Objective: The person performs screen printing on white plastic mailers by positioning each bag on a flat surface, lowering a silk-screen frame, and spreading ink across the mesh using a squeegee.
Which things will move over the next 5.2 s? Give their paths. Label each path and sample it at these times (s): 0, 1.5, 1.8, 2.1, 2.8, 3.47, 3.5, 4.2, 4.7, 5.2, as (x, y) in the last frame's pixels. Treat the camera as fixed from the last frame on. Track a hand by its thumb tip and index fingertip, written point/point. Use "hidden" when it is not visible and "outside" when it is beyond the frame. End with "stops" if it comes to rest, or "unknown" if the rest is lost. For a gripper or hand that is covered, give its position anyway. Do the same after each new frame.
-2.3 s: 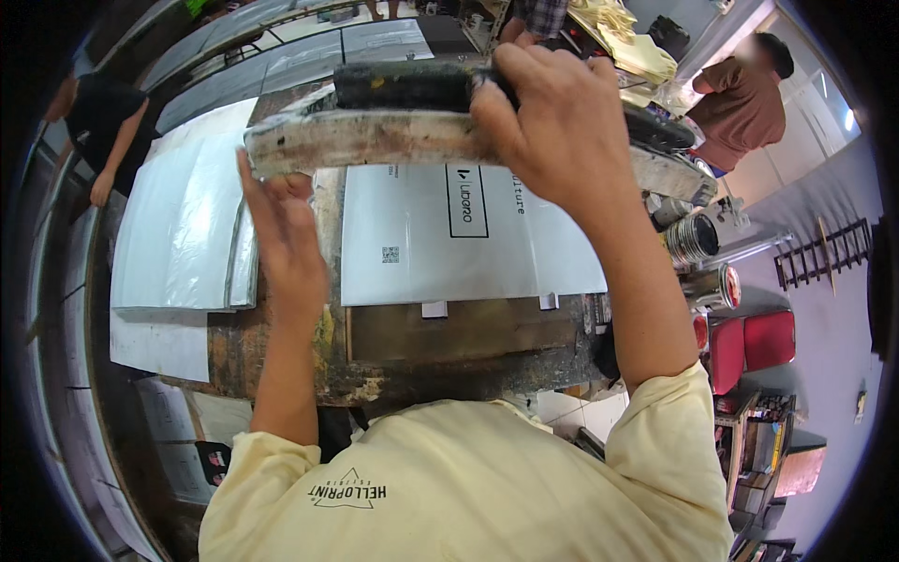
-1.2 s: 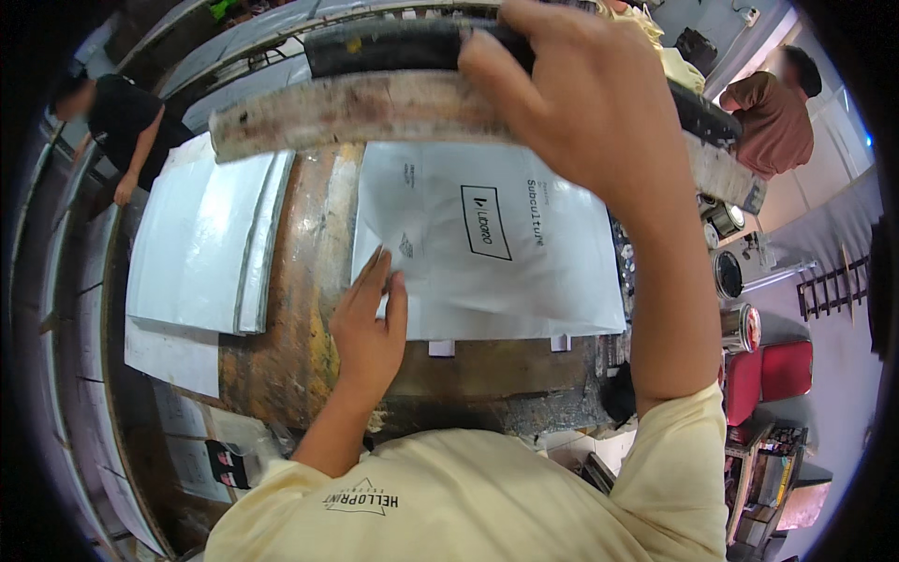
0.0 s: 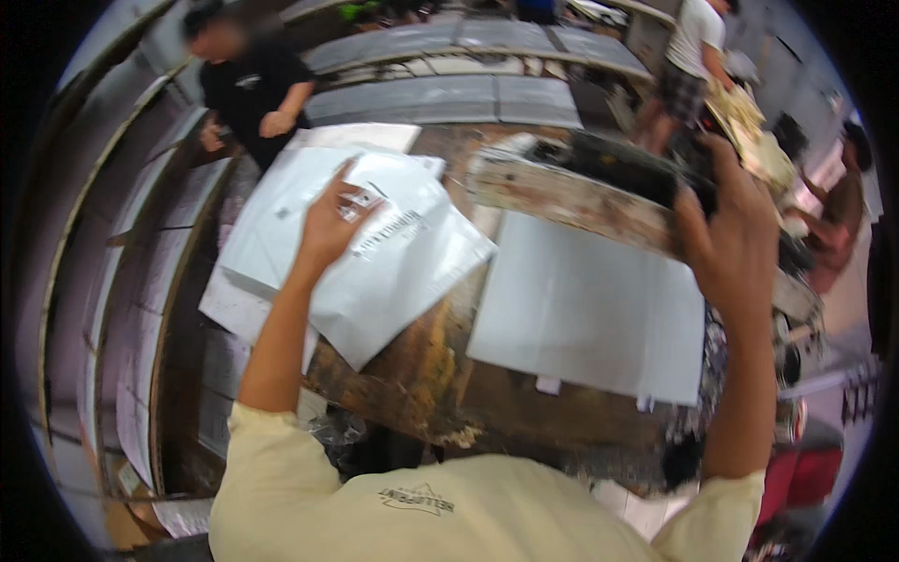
wooden silk-screen frame: (639, 211) (580, 284) (588, 281) (605, 280) (637, 187) (618, 189) (619, 192) (595, 269) (581, 284) (581, 284)
black squeegee: (688, 190) (597, 220) (591, 355) (614, 351) (684, 154) (679, 160) (682, 162) (621, 339) (585, 320) (601, 195)
white plastic mailer: (590, 309) hidden hidden hidden (588, 300) (478, 283) (466, 285) (352, 236) stops
left hand: (380, 211)/(350, 160) (479, 412)/(443, 337) (480, 396)/(446, 329) (480, 352)/(444, 305) (528, 402)/(492, 344) (326, 253)/(319, 231) (314, 250)/(309, 229) (503, 369)/(467, 291) (478, 408)/(450, 343) (479, 416)/(443, 341)
right hand: (686, 190)/(704, 148) (573, 222)/(586, 215) (561, 362)/(579, 345) (586, 360)/(611, 337) (694, 144)/(703, 166) (687, 165)/(701, 148) (687, 169)/(701, 152) (598, 351)/(610, 316) (567, 339)/(573, 307) (576, 193)/(586, 185)

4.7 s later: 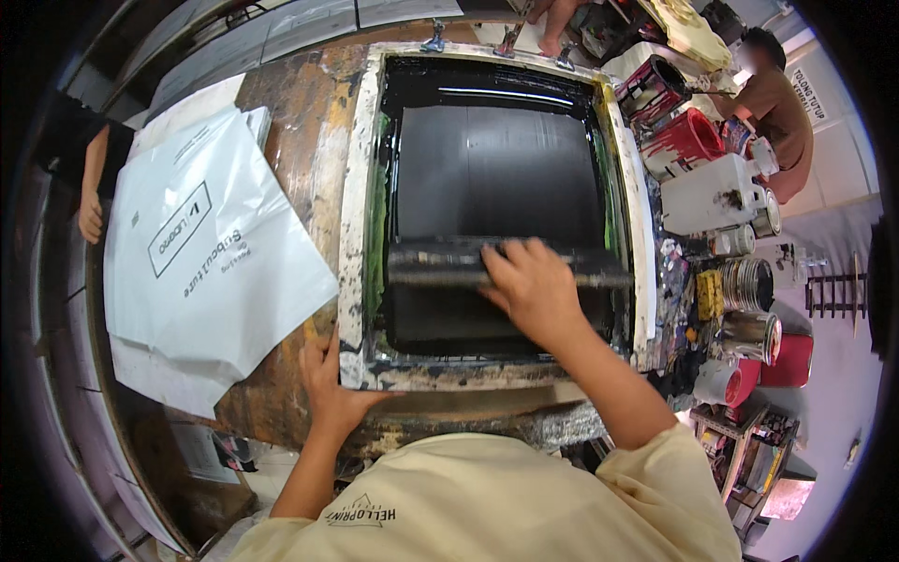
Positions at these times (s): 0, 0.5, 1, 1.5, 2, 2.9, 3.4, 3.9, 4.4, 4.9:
wooden silk-screen frame: (497, 211) (498, 210) (499, 214) (551, 273) (565, 27) (538, 138) (499, 221) (497, 211) (495, 216) (526, 235)
black squeegee: (508, 264) (511, 88) (516, 324) (655, 229) (668, 172) (677, 58) (519, 353) (507, 153) (514, 140) (555, 346)
white plastic mailer: (606, 356) (606, 356) (606, 356) (606, 356) (539, 238) (227, 235) (217, 239) stops
left hand: (399, 391)/(344, 326) (403, 401)/(335, 326) (399, 372)/(339, 311) (429, 356)/(341, 275) (433, 318)/(410, 273) (105, 251)/(86, 233) (404, 376)/(342, 312) (404, 396)/(338, 323) (402, 398)/(331, 325) (363, 351)/(302, 297)
right hand: (488, 290)/(488, 251) (475, 90)/(489, 77) (490, 339)/(508, 322) (623, 249)/(669, 222) unknown

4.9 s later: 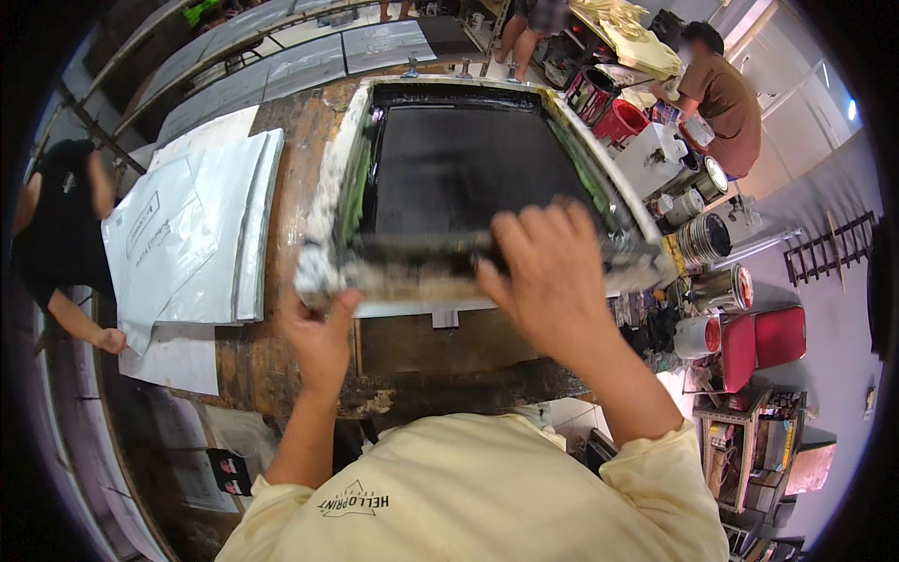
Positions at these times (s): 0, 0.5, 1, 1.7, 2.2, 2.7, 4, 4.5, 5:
wooden silk-screen frame: (475, 183) (473, 80) (457, 31) (489, 57) (455, 74) (474, 110) (470, 208) (484, 196) (460, 99)
black squeegee: (506, 256) (515, 24) outside (525, 11) (509, 24) (529, 72) (473, 125) (509, 271) (516, 44)
white plastic mailer: hidden (481, 215) (480, 184) (491, 179) (325, 234) (198, 216) stops
white plastic mailer: hidden hidden hidden (476, 288) (476, 288) (476, 288) hidden hidden (481, 226)
left hand: (359, 290)/(312, 255) (438, 346)/(381, 297) (406, 291)/(382, 254) (401, 234)/(390, 206) (183, 246)/(178, 216) (268, 210)/(233, 159) (390, 367)/(331, 302) (373, 312)/(327, 275) (436, 344)/(381, 294)
right hand: (479, 268)/(505, 236) (502, 24)/(531, 27) outside/(539, 14) outside/(532, 25) (513, 19)/(537, 11) (516, 74)/(535, 20) (449, 129)/(465, 121) (475, 288)/(497, 262) (512, 41)/(533, 25)

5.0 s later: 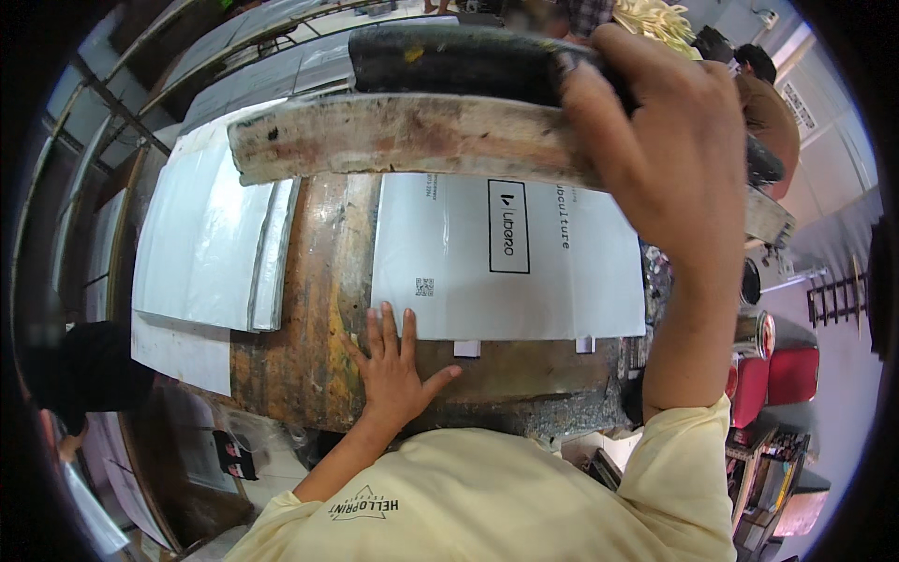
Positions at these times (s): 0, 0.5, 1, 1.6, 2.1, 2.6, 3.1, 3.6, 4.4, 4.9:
wooden silk-screen frame: (506, 138) (479, 72) (508, 136) (501, 222) (497, 227) (498, 232) (507, 223) (483, 122) (503, 125) (503, 210)
black squeegee: (576, 77) (547, 3) (575, 87) (521, 327) (507, 180) (511, 165) (538, 296) (552, 50) (575, 74) (539, 266)
white plastic mailer: (508, 246) (512, 240) (334, 258) (138, 508) stops
white plastic mailer: hidden hidden (527, 283) (527, 283) (527, 283) (527, 283) (527, 283) (506, 245) (358, 271) (241, 241)
left hand: (454, 367)/(401, 312) (405, 274)/(402, 235) (183, 265)/(181, 234) (404, 360)/(364, 305) (404, 382)/(362, 318) (405, 381)/(357, 332) (386, 316)/(333, 271) (464, 373)/(407, 314) (199, 263)/(195, 238) (392, 334)/(340, 237)
right hand: (574, 77)/(595, 53) (585, 22)/(601, 9) (579, 91)/(605, 66) (493, 341)/(504, 316) (483, 193)/(493, 175) (482, 166)/(498, 156) (512, 308)/(540, 278) (565, 75)/(594, 65) (565, 75)/(601, 61) (511, 283)/(536, 218)

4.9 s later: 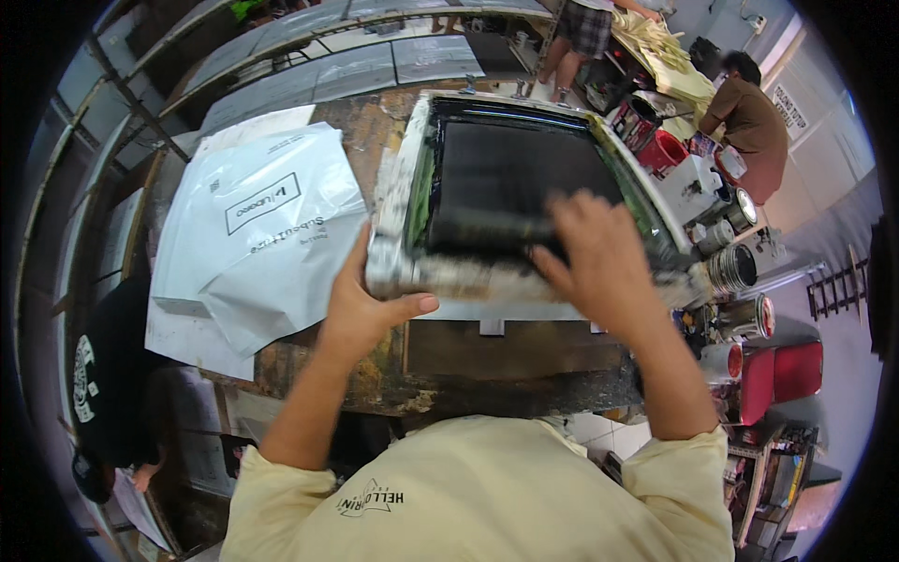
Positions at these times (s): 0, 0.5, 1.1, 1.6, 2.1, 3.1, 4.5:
wooden silk-screen frame: (527, 194) (514, 224) (509, 227) (529, 211) (525, 130) (533, 106) (510, 226)
black squeegee: (559, 239) (523, 253) (520, 146) (553, 283) (570, 88) (577, 64) (522, 251)
white plastic mailer: (506, 311) hidden hidden hidden (524, 248) (478, 222) (225, 210)
left hand: (427, 307)/(378, 223) (427, 368)/(390, 303) (420, 367)/(379, 323) (420, 304)/(369, 261) (486, 357)/(439, 303) (332, 244)/(328, 217) (428, 366)/(391, 318)
right hand: (536, 254)/(555, 199) (507, 269)/(508, 242) (494, 148)/(505, 139) (532, 291)/(551, 260) (579, 92)/(590, 69) (582, 69)/(597, 50) (504, 271)/(506, 241)

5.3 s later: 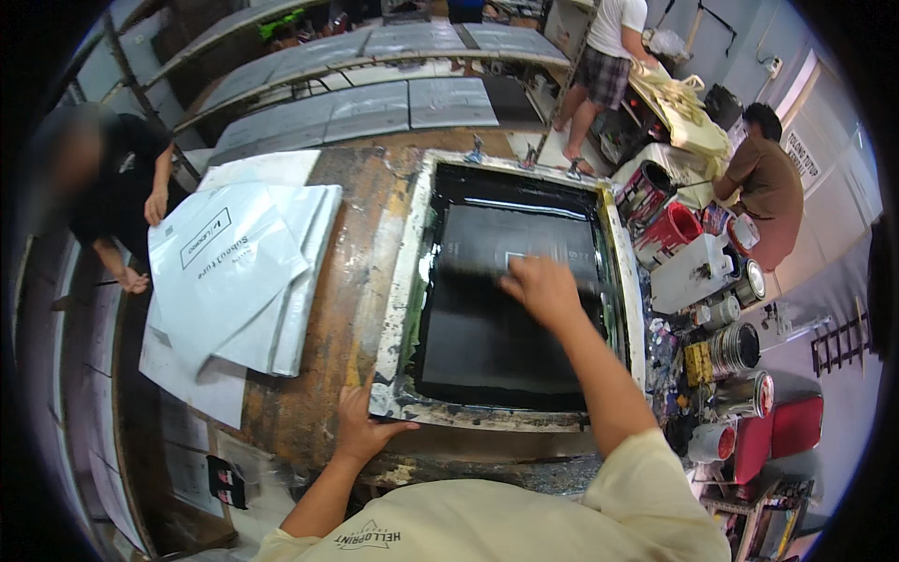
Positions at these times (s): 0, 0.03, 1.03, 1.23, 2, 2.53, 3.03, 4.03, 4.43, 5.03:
wooden silk-screen frame: (513, 288) (512, 288) (538, 230) (531, 205) (534, 241) (548, 268) (507, 295) (513, 299) (525, 300) (548, 273)
black squeegee: (523, 281) (522, 298) (596, 196) (588, 150) (586, 215) (601, 261) (518, 405) (523, 236) (526, 389) (592, 226)
white plastic mailer: hidden hidden (518, 334) (517, 317) (336, 298) (260, 277) (260, 277) (260, 277) (260, 277) hidden
white plastic mailer: hidden hidden hidden hidden (490, 388) (490, 388) hidden hidden hidden (520, 339)
left hand: (419, 429)/(377, 368) (419, 428)/(377, 367) (475, 435)/(426, 377) (479, 380)/(453, 335) (202, 298)/(202, 267) (340, 317)/(304, 230) (425, 426)/(383, 362) (416, 436)/(371, 375) (417, 415)/(377, 363) (459, 431)/(412, 373)
right hand: (501, 283)/(518, 274) (500, 302)/(517, 291) (587, 205)/(615, 183) (594, 166)/(621, 148) (581, 214)/(610, 191) (560, 270)/(598, 200) (499, 424)/(504, 394) (499, 246)/(514, 237) (497, 401)/(517, 382) (564, 224)/(597, 204)

